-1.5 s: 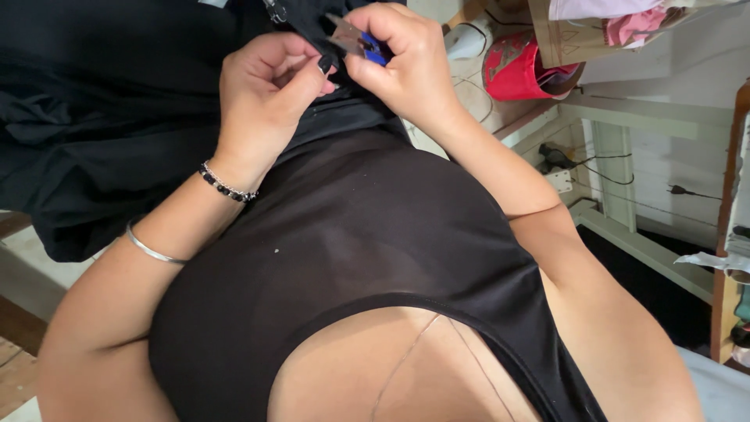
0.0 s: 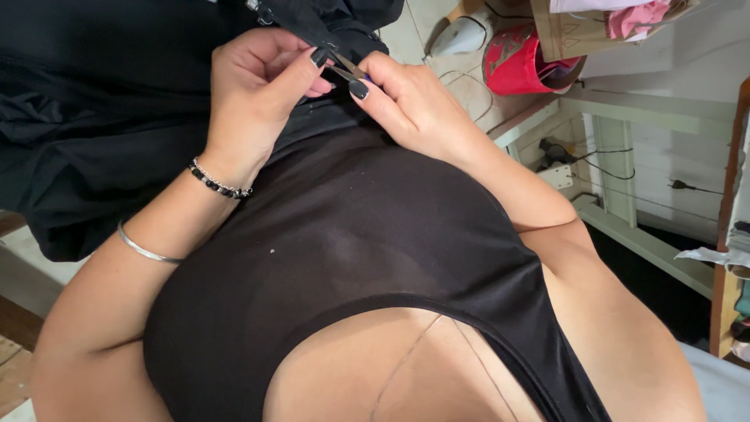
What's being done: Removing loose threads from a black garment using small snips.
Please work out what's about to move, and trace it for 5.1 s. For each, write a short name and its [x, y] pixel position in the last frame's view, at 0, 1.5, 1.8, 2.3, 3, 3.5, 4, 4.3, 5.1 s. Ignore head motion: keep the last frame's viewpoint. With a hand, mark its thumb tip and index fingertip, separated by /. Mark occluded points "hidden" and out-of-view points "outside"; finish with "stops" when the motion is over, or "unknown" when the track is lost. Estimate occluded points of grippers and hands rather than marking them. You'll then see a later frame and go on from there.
blue-handled thread snips: [354, 74] [352, 63] [350, 62] [370, 48] [373, 39] [355, 57] [396, 31] [370, 73] [359, 76]
left hand: [323, 51]/[316, 55] [330, 56]/[329, 62] stops
right hand: [357, 85]/[366, 93] [354, 72]/[388, 99] [355, 71]/[374, 102] [348, 54]/[343, 45] [346, 39]/[345, 45] [351, 57]/[346, 45] [375, 29]/[365, 37] [378, 87]/[368, 85] [366, 90]/[365, 97]

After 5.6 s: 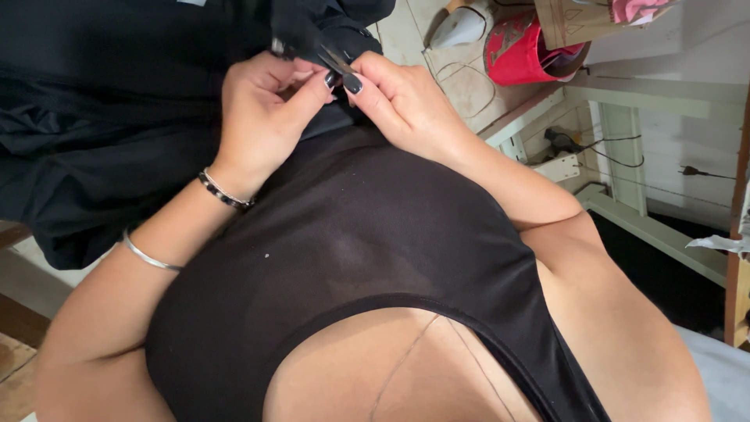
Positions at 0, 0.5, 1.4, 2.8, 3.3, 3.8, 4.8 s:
blue-handled thread snips: [341, 66] [349, 74] [350, 75] [351, 73] [368, 60] [349, 57] [372, 32]
left hand: [328, 70]/[326, 75] [318, 60]/[315, 60] [324, 64]/[324, 65] [327, 69]/[325, 71] [323, 64]/[319, 71] [324, 72]/[318, 79] [326, 73]/[323, 78]
right hand: [352, 83]/[352, 94] [357, 85]/[358, 99] [361, 87]/[360, 106] [355, 83]/[381, 108] [352, 61]/[345, 47] [345, 62]/[343, 48] [352, 42]/[353, 42]

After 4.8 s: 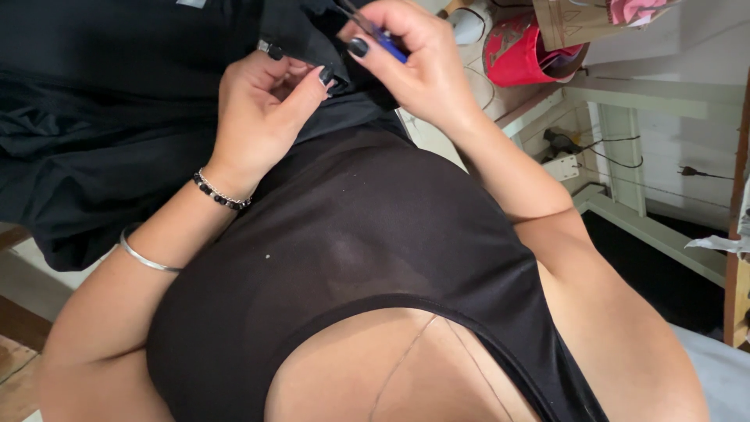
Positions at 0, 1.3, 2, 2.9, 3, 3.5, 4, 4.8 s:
black garment: [152, 103] [153, 102] [154, 102] [131, 118] [138, 127] [144, 135] stops
blue-handled thread snips: [373, 32] [355, 81] [360, 89] [373, 20] [379, 23] [384, 17] [401, 62] [385, 77]
left hand: [327, 72]/[323, 78] [330, 66]/[329, 72] [329, 69]/[327, 75] [330, 108]/[327, 97] [330, 109]/[331, 92] [315, 90]/[333, 88] [315, 92]/[340, 90] [331, 94]/[341, 94]
right hand: [352, 41]/[353, 41] [365, 96]/[361, 102] [371, 98]/[365, 102] [331, 37]/[339, 1] [332, 33]/[368, 34] [334, 22]/[391, 35] [382, 59]/[375, 53] [372, 85]/[384, 76]

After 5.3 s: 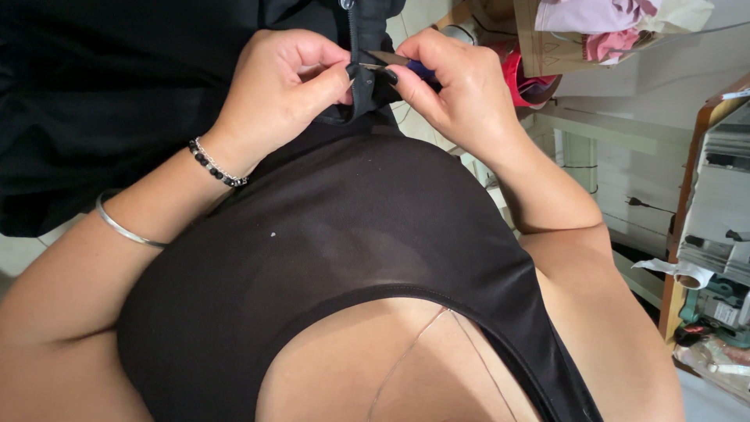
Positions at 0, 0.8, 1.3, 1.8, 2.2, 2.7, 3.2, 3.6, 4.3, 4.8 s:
right hand: [392, 70]/[404, 69] [388, 72]/[389, 73] [399, 74]/[402, 76] [394, 77]/[404, 79] [392, 80]/[401, 79] [393, 80]/[404, 81] [391, 77]/[398, 79] [388, 77]/[391, 75] [397, 80]/[402, 79] [394, 83]/[400, 79]

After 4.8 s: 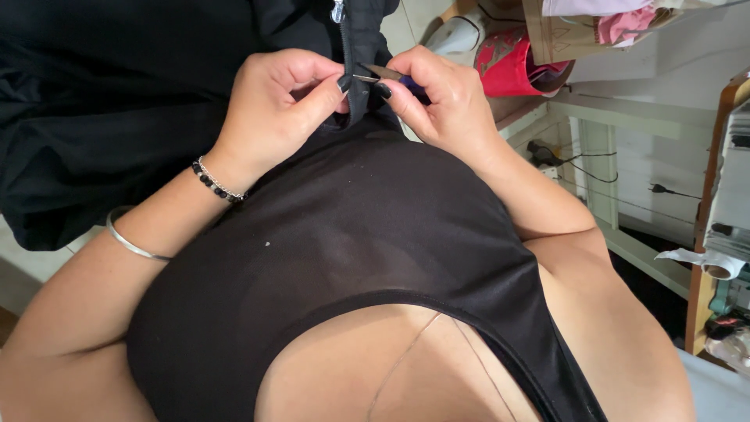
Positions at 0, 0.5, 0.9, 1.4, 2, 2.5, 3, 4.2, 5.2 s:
black garment: [146, 94] [146, 95] [147, 96] [148, 92] [128, 78] [140, 81] [148, 81] [148, 77] [148, 83]
blue-handled thread snips: [395, 79] [392, 78] [390, 79] [380, 101] [407, 46] [394, 46] [400, 81] [380, 52] [397, 81]
left hand: [348, 81]/[355, 88] [348, 83]/[354, 91] [344, 81]/[353, 88] [340, 83]/[353, 93] [324, 66]/[300, 56] [327, 54]/[326, 58] [337, 91]/[330, 93] [339, 54]/[331, 60] [342, 61]/[328, 61]
right hand: [386, 84]/[393, 79] [383, 83]/[390, 80] [383, 84]/[383, 78] [380, 104]/[375, 92] [353, 53]/[352, 24] [371, 53]/[356, 38] [355, 80]/[348, 67] [355, 55]/[350, 41] [385, 81]/[371, 66]

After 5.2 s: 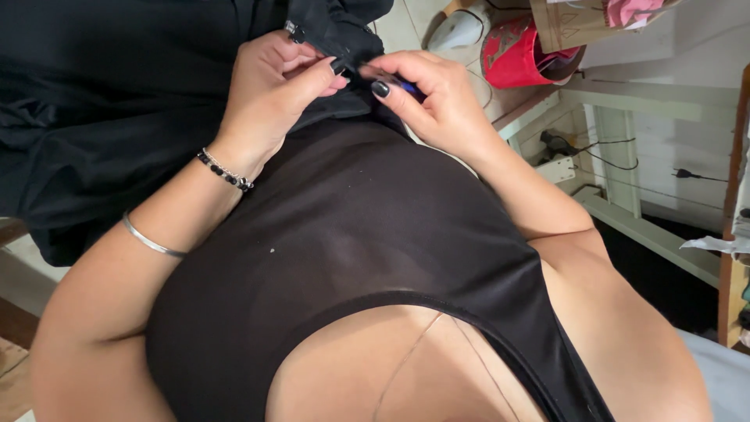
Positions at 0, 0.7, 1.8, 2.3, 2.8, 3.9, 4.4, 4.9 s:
blue-handled thread snips: [394, 81] [365, 79] [364, 73] [364, 77] [401, 67] [389, 68] [385, 65] [297, 43]
left hand: [340, 64]/[326, 65] [341, 71]/[330, 67] [348, 73]/[335, 73] [345, 71]/[334, 70] [349, 71]/[338, 71] [350, 79]/[340, 74] [350, 80]/[342, 81] [346, 106]/[337, 94]
right hand: [382, 82]/[368, 67] [372, 92]/[367, 93] [368, 80]/[369, 103] [371, 87]/[365, 102] [381, 70]/[381, 73] [363, 70]/[358, 61] [366, 69]/[360, 62] [267, 70]/[243, 81]

